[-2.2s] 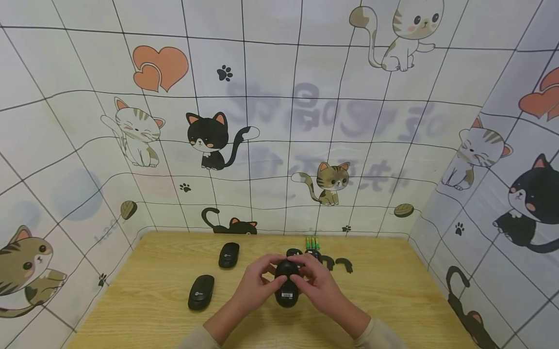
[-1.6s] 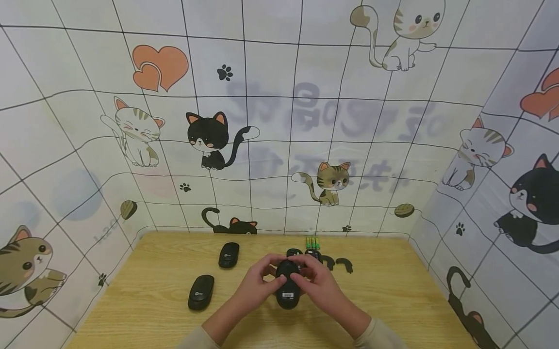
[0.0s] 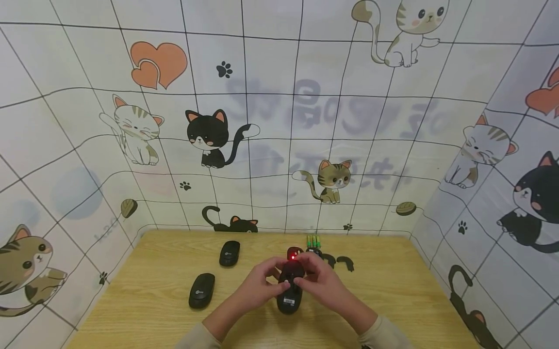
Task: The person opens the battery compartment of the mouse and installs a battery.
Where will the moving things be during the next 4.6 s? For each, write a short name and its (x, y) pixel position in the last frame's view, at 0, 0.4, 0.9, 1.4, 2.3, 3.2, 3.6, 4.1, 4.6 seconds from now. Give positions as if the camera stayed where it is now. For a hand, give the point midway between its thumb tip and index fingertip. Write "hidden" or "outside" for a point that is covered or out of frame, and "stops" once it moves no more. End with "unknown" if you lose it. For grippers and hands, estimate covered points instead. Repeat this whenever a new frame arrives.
black battery cover: (293, 270) (296, 267) (306, 261) (328, 254) (350, 252) (360, 256) (361, 258) stops
right hand: (296, 271) (300, 266) (310, 260) (331, 255) (355, 253) (365, 257) (367, 259) (367, 259) (362, 252)

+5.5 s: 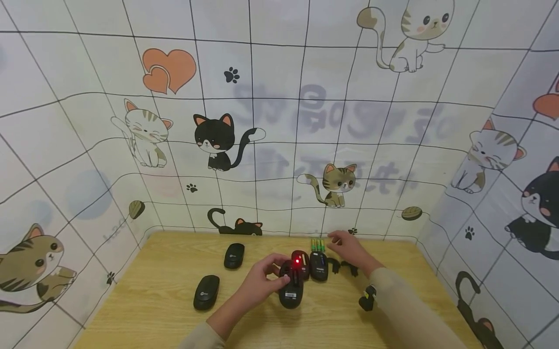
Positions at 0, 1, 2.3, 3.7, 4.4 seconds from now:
green and gold battery: (324, 246) (323, 244) (329, 242) (313, 247) (306, 257)
right hand: (332, 241) (324, 243) (331, 239) (314, 242) (307, 250)

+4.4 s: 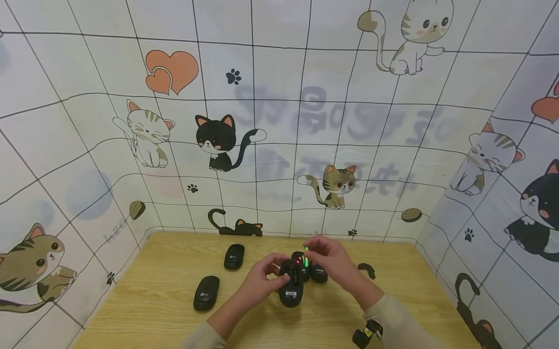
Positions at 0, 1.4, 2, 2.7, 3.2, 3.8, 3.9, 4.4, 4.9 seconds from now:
green and gold battery: (307, 258) (297, 273) (297, 272) (298, 272) (298, 272) (299, 274) (299, 274) (298, 274) (294, 270)
right hand: (307, 250) (298, 268) (297, 270) (299, 266) (299, 264) (299, 265) (299, 264) (298, 263) (292, 272)

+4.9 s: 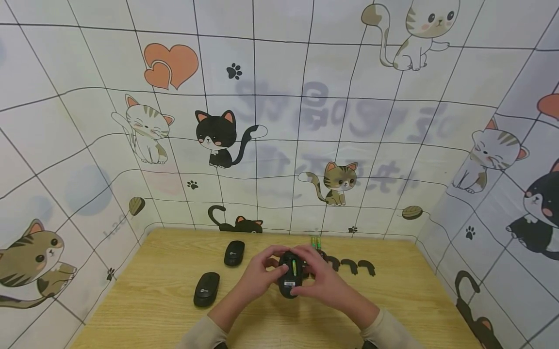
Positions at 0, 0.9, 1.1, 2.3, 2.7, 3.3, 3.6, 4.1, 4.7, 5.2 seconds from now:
black wireless mouse with white label: (291, 275) (288, 271) (288, 270) (280, 260) stops
green and gold battery: (294, 268) (293, 264) (293, 262) (283, 254) stops
left hand: (293, 259) (291, 262) (290, 267) (281, 259) (282, 261) (282, 262) (283, 263) (283, 262) (279, 259) (265, 249)
right hand: (292, 269) (292, 270) (292, 269) (282, 261) (281, 262) (281, 263) (282, 263) (283, 262) (280, 257) (268, 251)

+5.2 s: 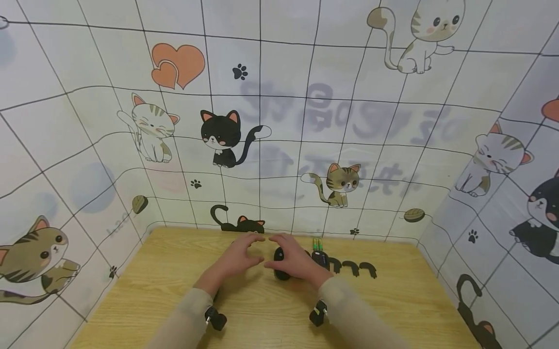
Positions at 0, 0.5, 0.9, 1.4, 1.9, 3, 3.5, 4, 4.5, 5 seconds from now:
black wireless mouse with logo: (236, 253) (236, 253) (236, 253) (236, 253) (235, 254) (246, 250) (262, 252) (280, 261) (292, 271) (296, 273)
left hand: (267, 249) (249, 247) (240, 250) (236, 253) (237, 255) (247, 252) (263, 254) (280, 263) (292, 274) (297, 275)
right hand: (270, 251) (254, 248) (247, 248) (240, 253) (239, 255) (249, 251) (266, 251) (283, 261) (296, 271) (302, 274)

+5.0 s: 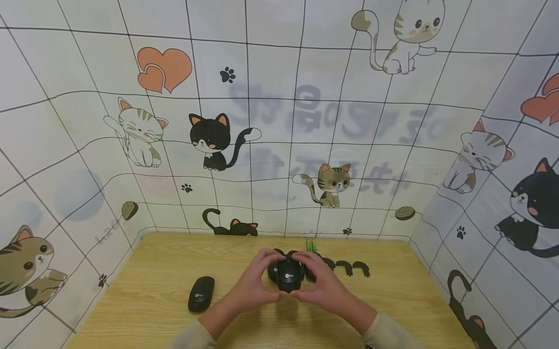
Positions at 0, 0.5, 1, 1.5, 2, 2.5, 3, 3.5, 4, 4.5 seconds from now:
black wireless mouse with logo: (288, 274) (290, 274) (290, 272) (290, 271) (290, 271) (289, 279) (288, 286) (289, 291) stops
right hand: (294, 275) (293, 275) (294, 274) (294, 270) (294, 270) (293, 271) (292, 275) (292, 277) (296, 268) (300, 264)

